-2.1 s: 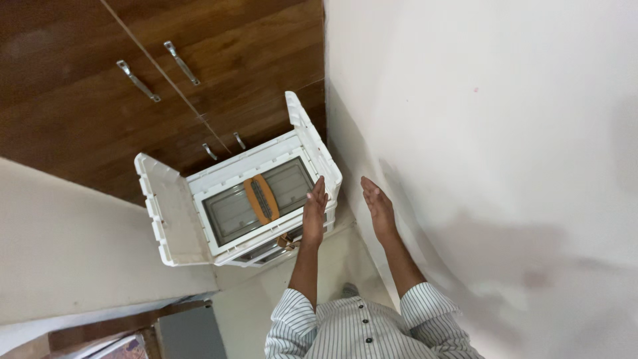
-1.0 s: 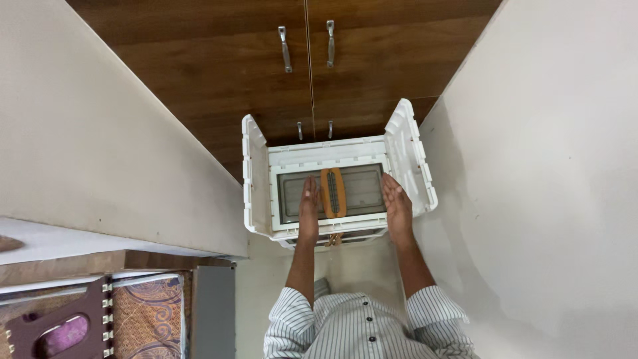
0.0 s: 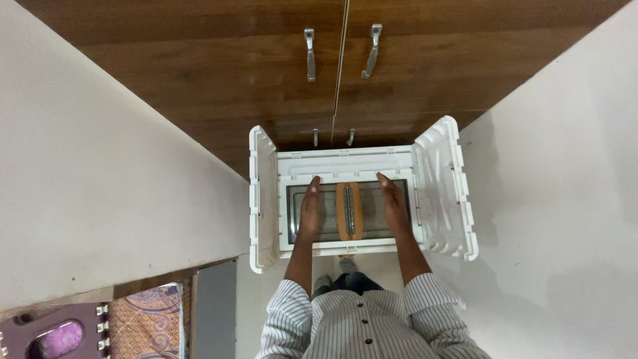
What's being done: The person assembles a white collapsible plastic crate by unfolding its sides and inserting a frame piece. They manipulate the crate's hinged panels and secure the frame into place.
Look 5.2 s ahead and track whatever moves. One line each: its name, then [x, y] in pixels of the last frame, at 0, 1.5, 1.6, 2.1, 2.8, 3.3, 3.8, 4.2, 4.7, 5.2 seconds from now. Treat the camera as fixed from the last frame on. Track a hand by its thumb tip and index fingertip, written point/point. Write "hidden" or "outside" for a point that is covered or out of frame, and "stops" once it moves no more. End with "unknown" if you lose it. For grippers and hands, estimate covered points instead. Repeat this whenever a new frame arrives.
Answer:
white plastic crate door frame: [349, 210] [351, 211] [351, 214] [353, 219] [347, 235] [350, 248] [350, 263] [349, 271] [348, 270] [348, 259]
tinted crate door with orange handle: [318, 212] [318, 214] [317, 216] [317, 222] [310, 239] [311, 254] [310, 270] [311, 278] [309, 276] [310, 267]
tinted crate door with orange handle: [379, 207] [383, 212] [385, 215] [386, 221] [382, 238] [387, 252] [389, 267] [387, 273] [387, 272] [384, 260]
left hand: [313, 187]/[317, 178] [329, 184]/[328, 171] [329, 186]/[328, 173] [327, 199]/[330, 182] [321, 229]/[324, 210] [319, 250]/[327, 229] [317, 273]/[325, 252] [316, 279]/[324, 257] [317, 277]/[323, 256] [325, 261]/[328, 245]
right hand: [385, 184]/[378, 175] [364, 173]/[367, 173] [365, 176]/[369, 175] [371, 195]/[377, 183] [368, 233]/[375, 207] [370, 253]/[379, 227] [371, 279]/[379, 250] [372, 285]/[379, 256] [370, 284]/[379, 255] [375, 273]/[386, 248]

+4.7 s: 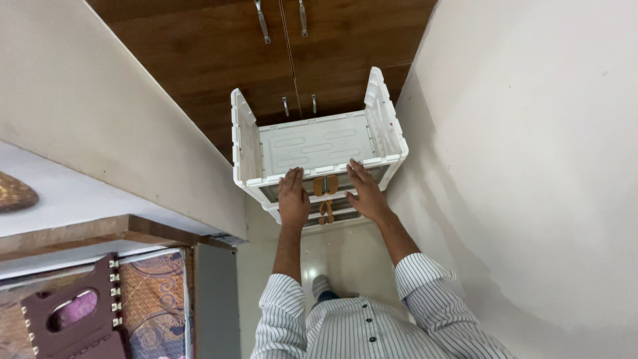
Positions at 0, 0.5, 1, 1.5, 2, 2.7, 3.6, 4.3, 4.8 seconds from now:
left hand: [299, 189]/[301, 170] [304, 176]/[305, 164] [329, 169]/[333, 161] [357, 164]/[359, 158] [371, 164]/[374, 157] [370, 163]/[371, 150] [309, 190]/[310, 184] [326, 197]/[323, 186] [328, 200]/[326, 189]
right hand: [346, 193]/[347, 165] [347, 181]/[352, 159] [379, 177]/[389, 158] [398, 175]/[409, 158] [394, 173]/[406, 153] [396, 173]/[405, 152] [348, 194]/[349, 179] [336, 197]/[340, 178] [338, 198]/[342, 182]

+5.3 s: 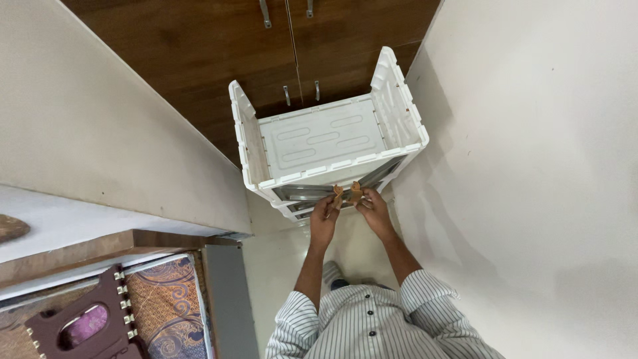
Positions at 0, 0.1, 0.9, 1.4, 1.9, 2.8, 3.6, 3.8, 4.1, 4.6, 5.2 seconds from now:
tinted crate door with orange handle: [306, 192] [305, 193] [303, 200] [305, 199] [305, 199] [305, 199] [305, 199] [303, 208] [292, 220] [280, 226] [271, 229]
tinted crate door with orange handle: [377, 176] [379, 175] [400, 178] [399, 175] [399, 175] [406, 179] [417, 193] stops
left hand: [338, 206]/[335, 198] [337, 209]/[333, 199] [339, 237]/[316, 222] [373, 242]/[361, 220] [395, 224]/[387, 202] [394, 216]/[391, 196] [315, 227]/[319, 205] [290, 237]/[292, 216] [270, 253]/[271, 232] [251, 273]/[249, 251] [270, 274]/[258, 257]
right hand: [356, 205]/[358, 191] [357, 205]/[360, 193] [399, 221]/[406, 201] [417, 234]/[424, 214] [427, 229]/[434, 211] [422, 227]/[426, 214] [371, 214]/[358, 203] [349, 221]/[336, 210] [330, 229]/[315, 222] [301, 229]/[288, 226] [295, 230]/[282, 226]

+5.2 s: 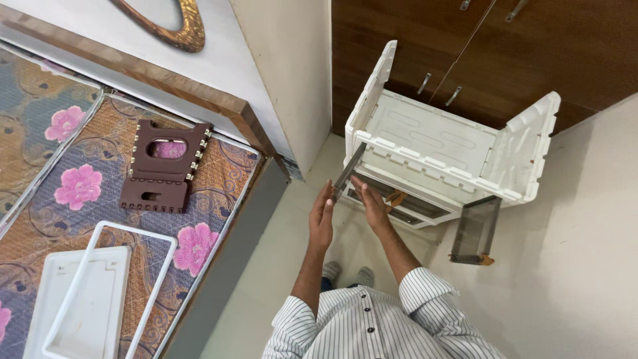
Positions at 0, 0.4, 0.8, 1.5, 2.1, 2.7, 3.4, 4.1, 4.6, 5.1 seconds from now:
tinted crate door with orange handle: [346, 174] [362, 178] stops
white embossed plastic crate panel: [429, 140] [429, 140] [429, 140] [429, 140] [434, 142] [433, 144] [442, 140] [455, 122] [463, 106] [471, 96]
left hand: [330, 200]/[328, 183] [365, 200]/[365, 184] [395, 193]/[394, 178] [405, 168]/[406, 162] [404, 166]/[402, 166] [397, 164]/[399, 164] [399, 160]/[400, 160] [415, 136]/[414, 128] [428, 124]/[429, 103] [447, 111]/[441, 85]
right hand: [367, 185]/[354, 178] [407, 191]/[394, 183] [452, 200]/[438, 189] [460, 187]/[452, 183] [462, 183]/[448, 180] [459, 187]/[449, 184] [468, 186]/[463, 184] [486, 162]/[488, 155] [491, 143]/[508, 131] [488, 133]/[517, 118]

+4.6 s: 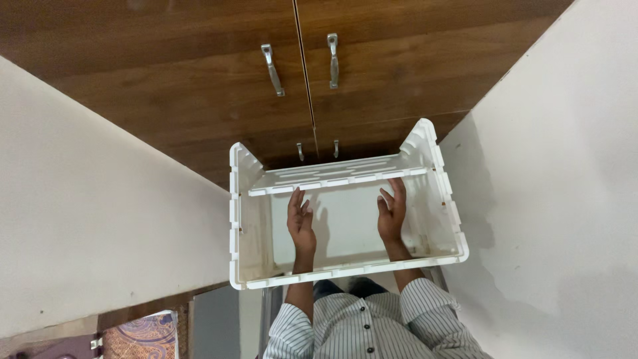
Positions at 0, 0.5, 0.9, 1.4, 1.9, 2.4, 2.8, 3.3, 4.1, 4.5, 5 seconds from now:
white embossed plastic crate panel: [334, 175] [335, 161] [332, 152] [334, 150] [328, 152] stops
left hand: [309, 211]/[297, 189] [319, 191]/[298, 168] [317, 178]/[296, 156] [318, 183]/[302, 157] [329, 215]/[315, 187] [332, 247]/[318, 224] [318, 267]/[311, 246] [304, 302]/[297, 277] [262, 317]/[258, 287] [248, 297]/[241, 268] [253, 258]/[244, 233]
right hand: [381, 197]/[391, 178] [374, 187]/[392, 160] [376, 191]/[388, 160] [376, 195]/[388, 168] [377, 214]/[389, 188] [376, 236]/[387, 212] [369, 258]/[377, 235] [361, 293]/[368, 267] [336, 292]/[344, 264] [321, 259]/[327, 231] [320, 221]/[317, 199]

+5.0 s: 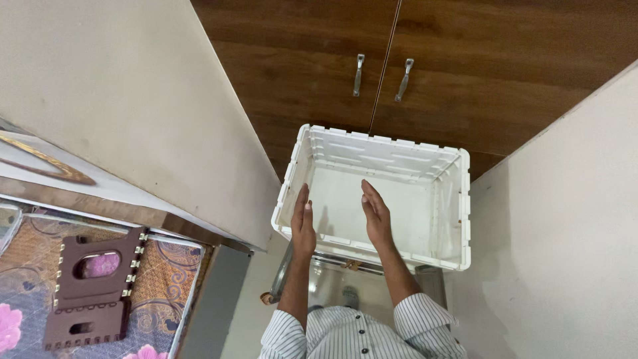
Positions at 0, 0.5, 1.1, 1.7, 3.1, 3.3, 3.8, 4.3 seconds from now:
left hand: [307, 205]/[304, 187] [301, 177]/[298, 161] [297, 151]/[292, 136] [303, 148]/[299, 138] [308, 148]/[302, 130] [314, 137]/[309, 118] [344, 136]/[347, 130] [390, 149]/[390, 141]
right hand: [364, 199]/[365, 183] [362, 178]/[363, 166] [344, 149]/[347, 139] [342, 145]/[349, 130] [348, 156]/[355, 137] [357, 152]/[365, 133] [401, 148]/[399, 141] [448, 170]/[438, 163]

